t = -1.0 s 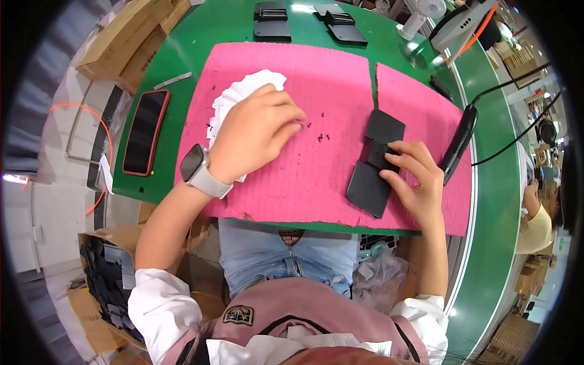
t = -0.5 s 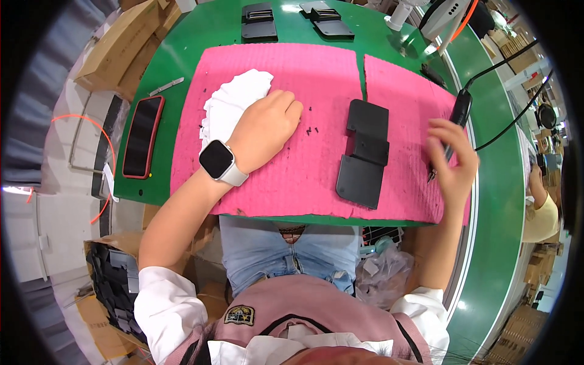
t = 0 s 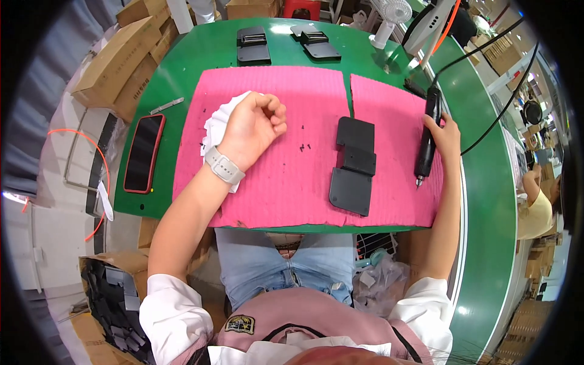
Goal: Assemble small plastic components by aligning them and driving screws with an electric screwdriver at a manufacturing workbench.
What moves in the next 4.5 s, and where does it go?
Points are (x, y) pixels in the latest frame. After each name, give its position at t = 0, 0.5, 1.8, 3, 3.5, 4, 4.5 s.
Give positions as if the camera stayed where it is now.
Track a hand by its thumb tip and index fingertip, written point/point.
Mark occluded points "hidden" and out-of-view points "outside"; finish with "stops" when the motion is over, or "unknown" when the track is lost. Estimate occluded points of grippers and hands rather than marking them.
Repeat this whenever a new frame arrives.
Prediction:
black electric screwdriver: (428, 133) (438, 98) (439, 113) (416, 101) (405, 112) (424, 120) (415, 142)
left hand: (271, 96)/(268, 107) (331, 134)/(335, 136) (337, 139)/(328, 147) (347, 157)/(339, 151) (349, 154)/(347, 150) (354, 146)/(346, 145) (317, 113)/(346, 128)
right hand: (426, 114)/(441, 111) (488, 74)/(432, 23) (459, 101)/(422, 76) (409, 100)/(391, 85) (422, 97)/(407, 85) (460, 114)/(432, 87) (489, 159)/(458, 107)

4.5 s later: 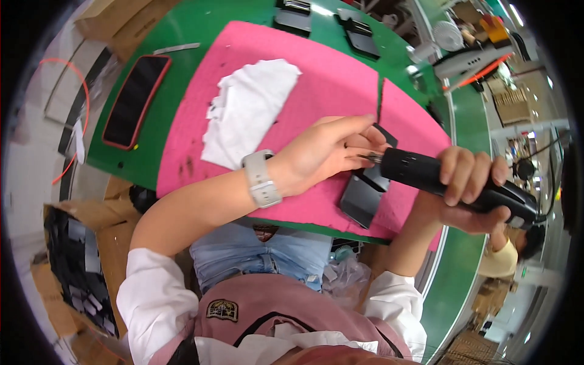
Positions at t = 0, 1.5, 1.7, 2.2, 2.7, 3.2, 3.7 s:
black electric screwdriver: (452, 184) (471, 188) (469, 187) (463, 176) (478, 184) (482, 180) (483, 186)
small black screw: hidden (371, 158) (372, 159) (369, 166) (416, 184) hidden hidden
left hand: (362, 114)/(382, 139) (368, 155)/(366, 155) (368, 157)/(368, 160) (366, 174)/(368, 161) (357, 183)/(369, 150) (359, 178)/(369, 151) (364, 181)/(369, 154)
right hand: (506, 226)/(500, 176) (513, 223)/(510, 182) (514, 220)/(512, 178) (517, 189)/(506, 157) (503, 197)/(487, 161) (484, 186)/(469, 158) (493, 189)/(482, 151)

